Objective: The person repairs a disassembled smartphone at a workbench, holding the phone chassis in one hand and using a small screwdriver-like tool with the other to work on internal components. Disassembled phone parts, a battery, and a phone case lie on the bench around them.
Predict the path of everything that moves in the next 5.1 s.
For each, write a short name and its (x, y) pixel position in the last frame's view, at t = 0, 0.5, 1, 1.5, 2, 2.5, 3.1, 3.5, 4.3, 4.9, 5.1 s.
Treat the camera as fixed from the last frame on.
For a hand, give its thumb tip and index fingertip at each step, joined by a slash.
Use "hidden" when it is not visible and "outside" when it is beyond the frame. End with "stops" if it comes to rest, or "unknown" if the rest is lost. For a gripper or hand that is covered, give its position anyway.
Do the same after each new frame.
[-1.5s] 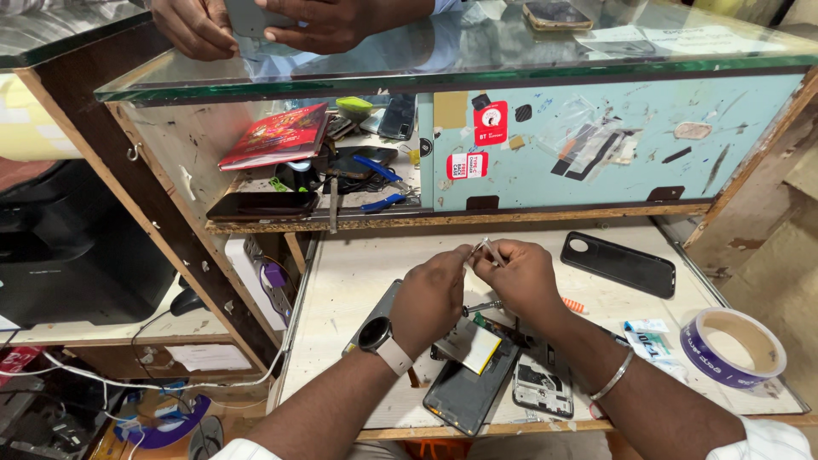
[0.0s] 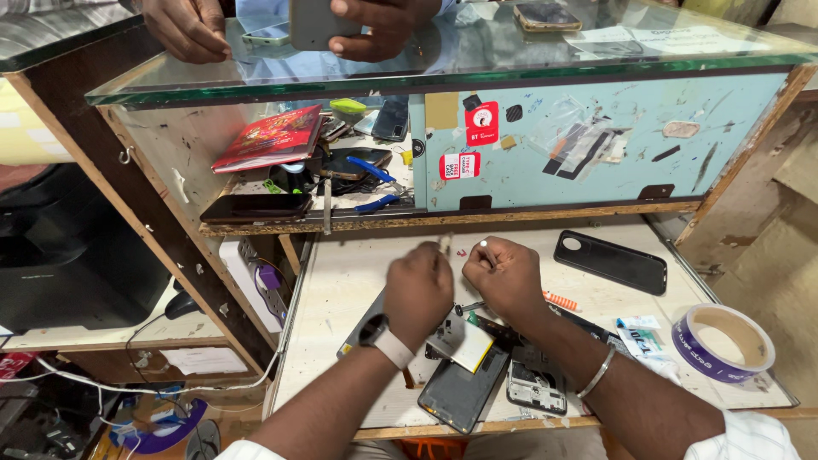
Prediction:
small phone circuit board: (444, 245) (436, 250) (423, 248) (431, 249) stops
thin silver precision knife tool: (484, 247) (510, 248) (508, 248) (508, 248) (499, 257) stops
left hand: (443, 256)/(440, 258) (434, 257)/(432, 252) (431, 255)/(426, 240) (437, 258)/(436, 241) stops
right hand: (469, 264)/(473, 271) (498, 227)/(473, 259) (476, 253)/(475, 244) (473, 257)/(472, 245) (466, 266)/(460, 255) (465, 267)/(459, 257) (461, 267)/(459, 260) (459, 268)/(456, 259) (466, 266)/(462, 261) stops

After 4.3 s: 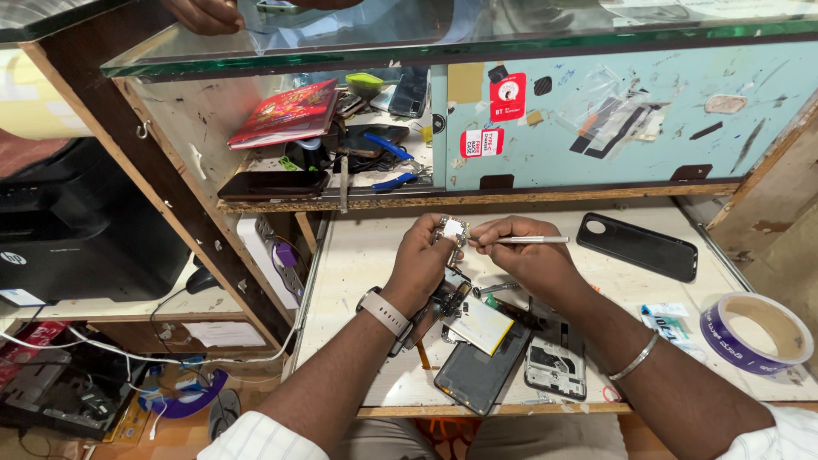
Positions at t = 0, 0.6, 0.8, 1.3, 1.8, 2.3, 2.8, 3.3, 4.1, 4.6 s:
small phone circuit board: (452, 233) (451, 232) (452, 231) (452, 230) (453, 232) (455, 228) (461, 238) (460, 236) (459, 240) (434, 218)
thin silver precision knife tool: (520, 240) (515, 237) (515, 236) (516, 240) (515, 242) (528, 236) (492, 276) (490, 280) (488, 305) (531, 256)
left hand: (456, 238)/(457, 226) (456, 237)/(457, 225) (457, 237)/(457, 225) (455, 235)/(458, 225) (455, 237)/(458, 227) (457, 232)/(458, 220) (459, 240)/(461, 222) (461, 241)/(466, 226) (460, 243)/(460, 233) (433, 221)/(434, 208)
right hand: (486, 247)/(482, 242) (480, 244)/(483, 237) (481, 244)/(483, 237) (483, 242)/(483, 240) (482, 244)/(481, 242) (489, 233)/(482, 225) (474, 257)/(469, 239) (483, 258)/(472, 240) (471, 261)/(480, 249) (497, 236)/(506, 240)

